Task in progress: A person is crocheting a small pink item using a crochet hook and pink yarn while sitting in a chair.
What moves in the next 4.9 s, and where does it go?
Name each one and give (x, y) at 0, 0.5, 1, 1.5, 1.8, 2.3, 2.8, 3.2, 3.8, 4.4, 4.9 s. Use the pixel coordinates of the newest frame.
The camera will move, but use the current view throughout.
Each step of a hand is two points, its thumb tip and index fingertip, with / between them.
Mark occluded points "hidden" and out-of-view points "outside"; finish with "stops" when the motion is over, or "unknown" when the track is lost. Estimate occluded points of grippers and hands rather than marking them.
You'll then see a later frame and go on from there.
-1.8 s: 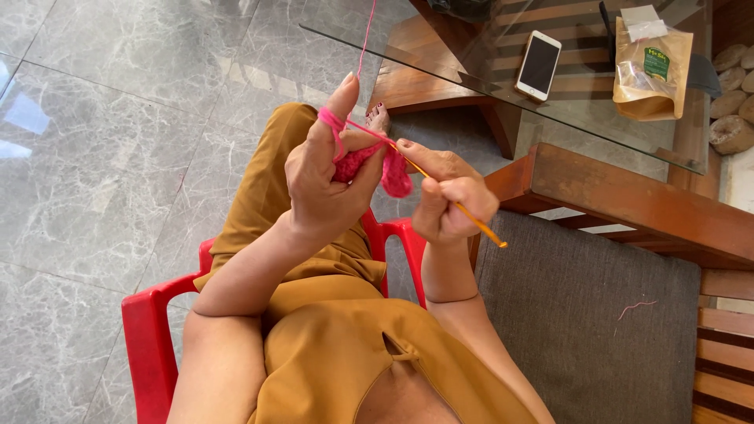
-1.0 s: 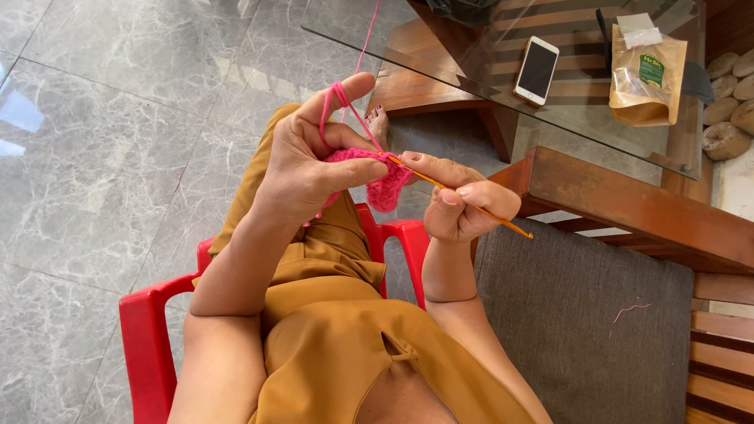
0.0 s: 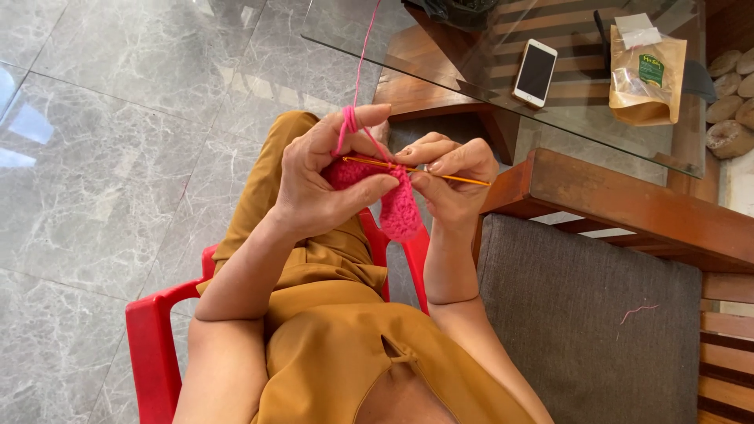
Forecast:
orange crochet hook: (417, 171) (422, 175) (449, 180) (449, 207) (462, 189) (462, 181) (423, 154) (415, 169) (442, 173) (455, 220) (436, 232)
pink crochet piece with yarn: (384, 193) (382, 174) (377, 172) (366, 179) (363, 190) (377, 187) (403, 182) (378, 178) (386, 194) (370, 208) (352, 218)
left hand: (396, 182)/(386, 108) (409, 164)/(377, 108) (384, 160)/(361, 113) (381, 167)/(371, 116) (381, 179)/(375, 138) (386, 184)/(375, 152) (414, 165)/(323, 63) (397, 154)/(304, 68) (392, 175)/(337, 64) (381, 179)/(368, 76) (369, 180)/(393, 116)
right hand: (409, 180)/(436, 174) (409, 185)/(420, 194) (461, 191)/(469, 188) (441, 217)/(456, 208) (468, 194)/(477, 193) (472, 187)/(481, 181) (440, 150)/(440, 151) (410, 177)/(437, 176) (457, 175)/(463, 169) (451, 229)/(472, 223) (426, 237)/(450, 242)

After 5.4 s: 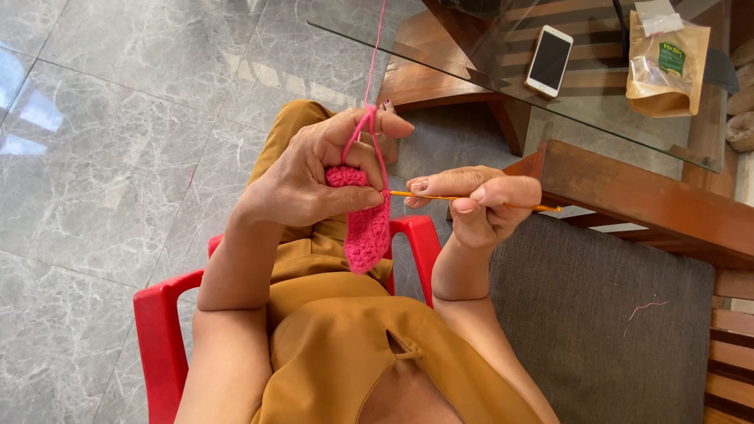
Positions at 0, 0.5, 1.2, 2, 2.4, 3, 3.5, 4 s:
orange crochet hook: (472, 200) (480, 199) (492, 192) (426, 166) (446, 159) (437, 172) (426, 169) (460, 181)
pink crochet piece with yarn: (364, 217) (380, 180) (385, 181) (399, 187) (415, 185) (414, 196) (405, 200) (403, 201)
left hand: (393, 202)/(408, 155) (399, 167)/(394, 106) (397, 171)/(387, 128) (411, 166)/(357, 93) (415, 190)/(384, 100) (414, 172)/(390, 92) (404, 165)/(374, 80) (400, 180)/(365, 74)
right hand: (469, 209)/(479, 204) (475, 203)/(488, 200) (497, 205)/(509, 197) (427, 175)/(450, 166) (457, 161)/(472, 162) (428, 181)/(450, 182) (416, 179)/(428, 185) (465, 196)/(477, 191)

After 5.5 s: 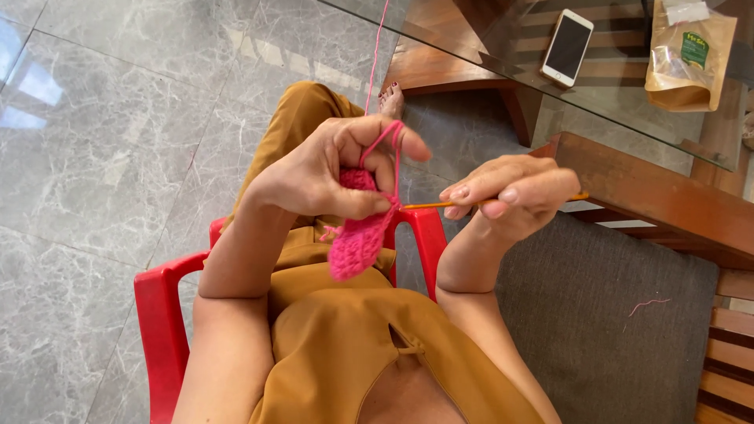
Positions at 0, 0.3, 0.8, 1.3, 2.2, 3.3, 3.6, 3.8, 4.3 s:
orange crochet hook: (494, 201) (448, 142) (454, 142) (499, 155) (480, 140) (511, 153) (515, 168) (500, 183) (439, 162)
pink crochet piece with yarn: (359, 224) (409, 162) (426, 182) (454, 193) (448, 176) (424, 179) (423, 177) (419, 169) (405, 152)
left hand: (389, 213)/(424, 163) (424, 148)/(424, 117) (402, 198)/(396, 182) (372, 181)/(331, 188) (437, 195)/(404, 47) (408, 160)/(394, 78) (406, 159)/(398, 98) (411, 151)/(379, 89) (420, 149)/(368, 43)
right hand: (492, 215)/(503, 205) (454, 140)/(466, 134) (462, 130)/(470, 126) (509, 140)/(509, 135) (492, 123)/(494, 124) (520, 142)/(522, 147) (515, 160)/(523, 169) (494, 176)/(511, 186) (430, 171)/(453, 180)

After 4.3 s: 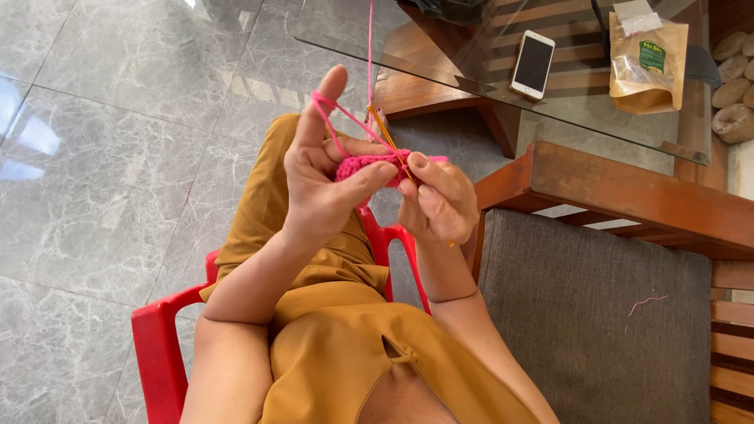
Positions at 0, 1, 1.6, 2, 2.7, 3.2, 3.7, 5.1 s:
orange crochet hook: (411, 174) (416, 172) (449, 201) (418, 188) (460, 159) (431, 170) (420, 179) (401, 183)
pink crochet piece with yarn: (379, 168) (378, 173) (379, 173) (373, 174) (393, 178) (385, 177) (379, 176) (366, 166)
left hand: (392, 164)/(337, 74) (379, 154)/(335, 88) (382, 154)/(344, 98) (386, 155)/(333, 106) (402, 170)/(350, 76) (399, 165)/(314, 77) (397, 177)/(331, 82) (381, 144)/(324, 83)
right hand: (404, 184)/(424, 190) (436, 181)/(456, 193) (445, 200)/(469, 212) (416, 195)/(434, 209) (473, 158)/(477, 160) (441, 175)/(462, 178) (413, 193)/(429, 202) (395, 182)/(396, 184)

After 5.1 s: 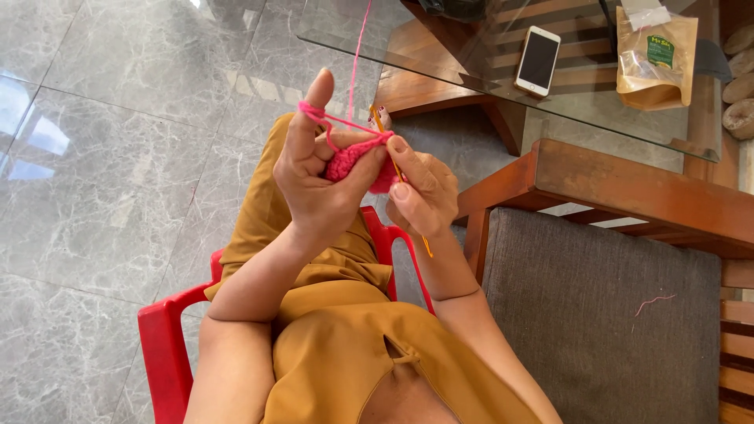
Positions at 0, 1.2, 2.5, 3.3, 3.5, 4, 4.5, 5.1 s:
orange crochet hook: (402, 181) (411, 161) (433, 164) (427, 172) (449, 179) (465, 202) (470, 198) (438, 164)
pink crochet piece with yarn: (366, 165) (398, 198) (419, 198) (396, 187) (390, 192) (384, 197) (374, 198) (400, 196)
left hand: (382, 142)/(323, 81) (405, 176)/(388, 123) (395, 225)/(383, 90) (398, 163)/(385, 93) (390, 164)/(366, 88) (384, 177)/(368, 100) (375, 181)/(377, 120) (406, 177)/(386, 167)
right hand: (395, 180)/(396, 183) (428, 157)/(429, 154) (452, 150)/(445, 147) (432, 186)/(429, 187) (457, 191)/(465, 185) (467, 221)/(456, 204) (469, 210)/(472, 201) (455, 162)/(453, 155)

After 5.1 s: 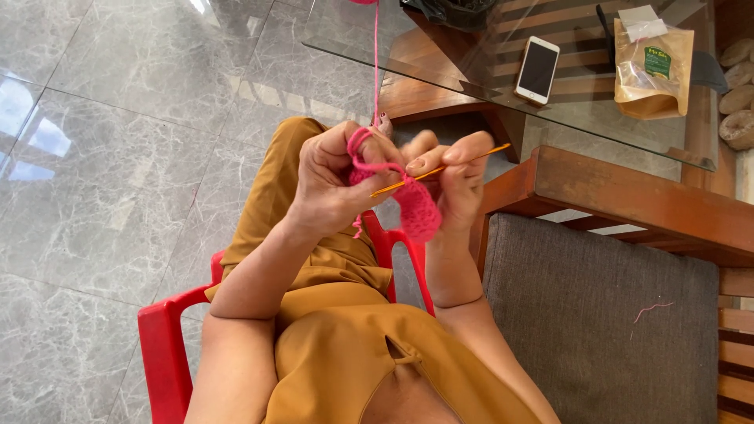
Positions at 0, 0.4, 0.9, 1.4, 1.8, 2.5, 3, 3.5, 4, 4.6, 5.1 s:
orange crochet hook: (439, 170) (430, 157) (419, 173) (432, 180) (443, 185) (450, 213) (446, 220) (445, 226) (454, 212) (463, 202) (416, 186)
pink crochet piece with yarn: (403, 200) (411, 187) (388, 190) (396, 201) (385, 202) (375, 201) (376, 193) (367, 199) (388, 189) (394, 192) (386, 184)
left hand: (408, 182)/(389, 171) (405, 161)/(311, 62) (403, 166)/(302, 68) (388, 171)/(338, 68) (385, 179)/(326, 63) (379, 175)/(334, 61) (377, 174)/(347, 64) (373, 178)/(364, 93) (389, 177)/(369, 94) (403, 188)/(311, 61) (406, 179)/(309, 76)
right hand: (456, 168)/(455, 161) (452, 161)/(450, 153) (418, 179)/(421, 178) (438, 186)/(449, 183) (452, 194)/(456, 188) (452, 228)/(454, 218) (447, 220)/(442, 224) (445, 232)/(442, 231) (449, 215)/(453, 216) (467, 214)/(474, 207) (420, 198)/(418, 198)

